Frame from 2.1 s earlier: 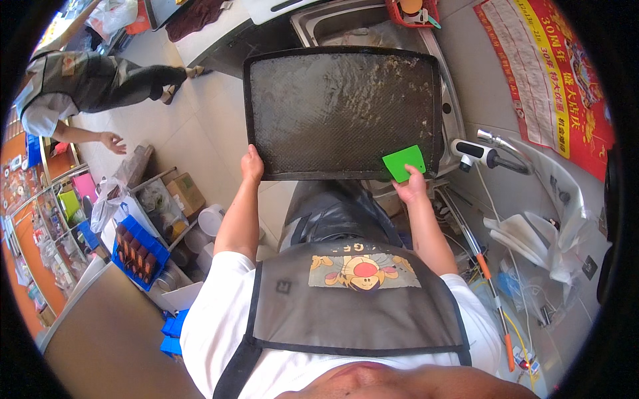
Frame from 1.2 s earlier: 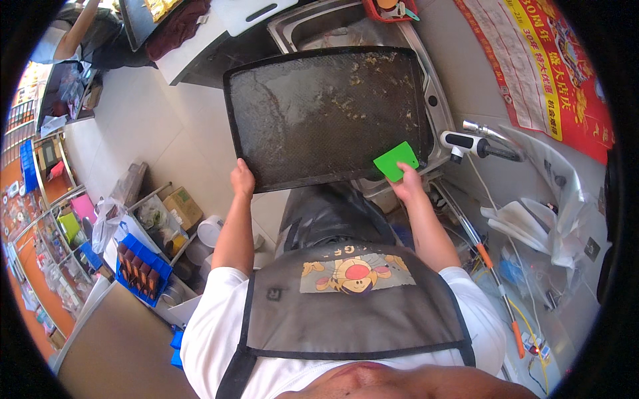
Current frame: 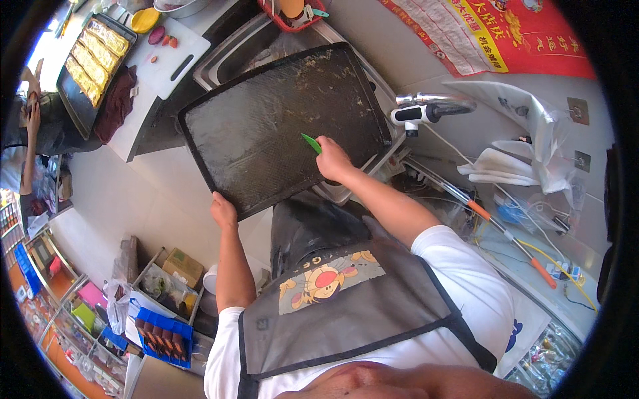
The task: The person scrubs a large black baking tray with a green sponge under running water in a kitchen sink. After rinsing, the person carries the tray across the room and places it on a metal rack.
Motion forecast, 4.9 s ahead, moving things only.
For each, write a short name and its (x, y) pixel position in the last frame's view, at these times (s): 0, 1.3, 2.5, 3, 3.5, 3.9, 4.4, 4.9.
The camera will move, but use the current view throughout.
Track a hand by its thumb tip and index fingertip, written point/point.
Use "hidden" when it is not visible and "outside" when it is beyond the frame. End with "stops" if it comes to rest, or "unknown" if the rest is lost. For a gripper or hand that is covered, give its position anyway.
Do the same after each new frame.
large black baking tray: (286, 127) (292, 110) (293, 112) (289, 112) stops
green plastic scraper: (313, 144) (306, 112) (301, 122) (329, 104) (339, 112) (340, 109) (331, 104) (329, 99)
left hand: (215, 192)/(223, 199) (225, 169)/(230, 180) (221, 169)/(224, 182) stops
right hand: (323, 155)/(319, 143) (315, 117)/(313, 111) (311, 125)/(309, 122) (333, 115)/(335, 105) (336, 107)/(347, 99) (337, 105)/(347, 100) (330, 97)/(342, 91) (326, 94)/(336, 89)

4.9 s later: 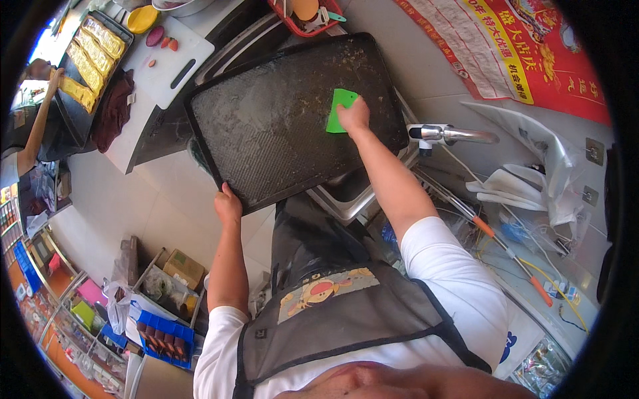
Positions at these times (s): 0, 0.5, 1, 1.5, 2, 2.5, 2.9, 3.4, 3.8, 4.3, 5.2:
green plastic scraper: (341, 111) (343, 104) (338, 107) (341, 113) (284, 138) (272, 125) (269, 115) (266, 117) (263, 116) (273, 102) (273, 99)
right hand: (339, 105)/(349, 100) (340, 101)/(350, 92) (336, 102)/(343, 92) (338, 110)/(346, 102) (294, 147)/(291, 140) (279, 131)/(279, 123) (275, 118)/(277, 111) (272, 119)/(275, 114) (268, 118)/(272, 112) (279, 109)/(283, 101) (278, 106)/(282, 99)

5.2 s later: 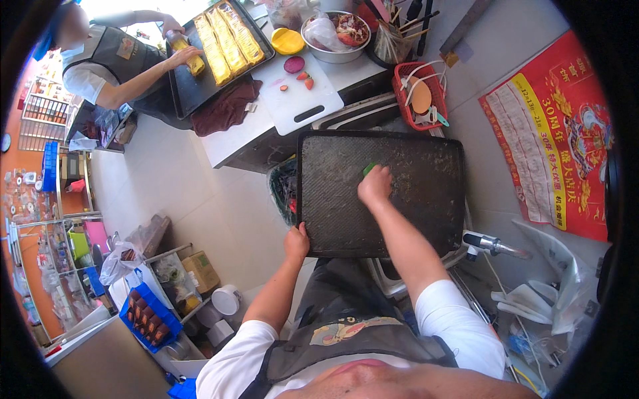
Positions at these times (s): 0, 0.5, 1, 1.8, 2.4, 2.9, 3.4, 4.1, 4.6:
green plastic scraper: (369, 170) (386, 171) (386, 174) (385, 186) (390, 197) (456, 215) (448, 200) (455, 215) (449, 216)
left hand: (302, 223)/(299, 233) (302, 222)/(297, 233) (300, 222)/(293, 234) (300, 220)/(293, 232) (300, 222)/(292, 233) (296, 220)/(289, 231) stops
right hand: (371, 178)/(376, 173) (389, 178)/(390, 176) (386, 183)/(390, 179) (388, 197)/(391, 188) (396, 209)/(398, 199) (451, 225)/(456, 219) (445, 211)/(448, 208) (455, 214)/(465, 213) (449, 215)/(460, 218)

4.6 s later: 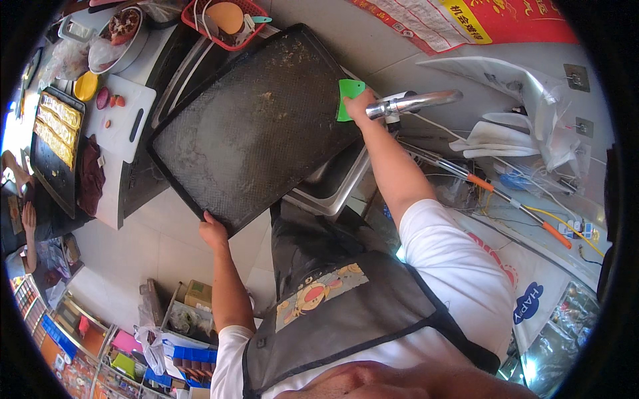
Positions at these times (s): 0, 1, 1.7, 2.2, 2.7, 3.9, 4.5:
green plastic scraper: (348, 100) (338, 102) (292, 125) (264, 137) (224, 186) (193, 152) (213, 143)
left hand: (206, 211)/(211, 222) (207, 211)/(211, 222) (207, 211)/(214, 223) (207, 211)/(218, 218) (206, 213)/(219, 214) stops
right hand: (347, 99)/(363, 93) (335, 105)/(349, 101) (304, 132)/(306, 124) (272, 148)/(272, 142) (227, 186)/(233, 181) (194, 153)/(199, 145) (223, 149)/(225, 145)

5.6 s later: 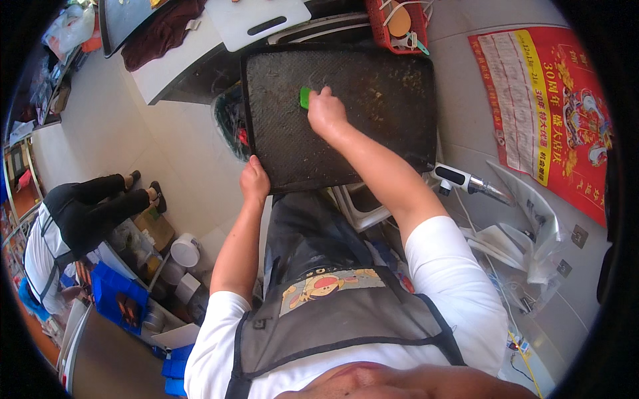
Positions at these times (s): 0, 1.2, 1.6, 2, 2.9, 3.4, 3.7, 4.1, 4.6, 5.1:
green plastic scraper: (306, 98) (269, 120) (260, 124) (255, 120) (250, 64) (289, 73) (251, 78) (288, 72) (354, 75) (325, 84)
right hand: (313, 110)/(315, 105) (284, 126)/(283, 121) (275, 128)/(275, 121) (270, 121)/(268, 116) (261, 71)/(261, 68) (284, 65)/(290, 61) (254, 71)/(262, 66) (287, 68)/(294, 61) (351, 66)/(359, 64) (329, 92)/(329, 89)

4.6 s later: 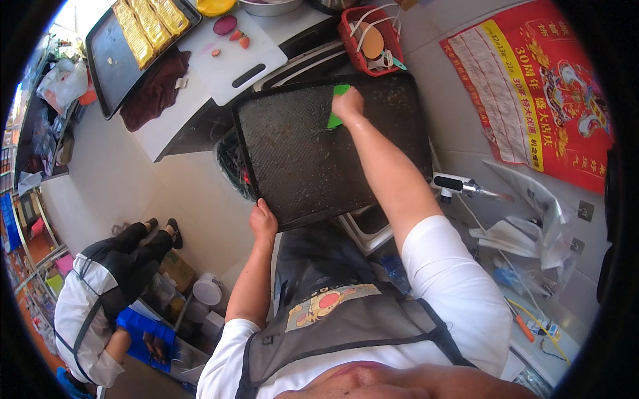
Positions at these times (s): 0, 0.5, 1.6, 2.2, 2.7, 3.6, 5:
green plastic scraper: (338, 105) (312, 119) (301, 133) (314, 129) (338, 118) (404, 144) (408, 106)
left hand: (260, 199)/(263, 208) (255, 198)/(258, 207) (256, 196)/(257, 208) (256, 195)/(257, 208) (257, 195)/(257, 206) (244, 199)/(243, 211) (245, 201)/(242, 217)
right hand: (334, 97)/(341, 93) (318, 127)/(318, 124) (315, 134)/(317, 129) (325, 131)/(326, 128) (342, 130)/(343, 126) (405, 141)/(411, 140) (408, 101)/(417, 102)

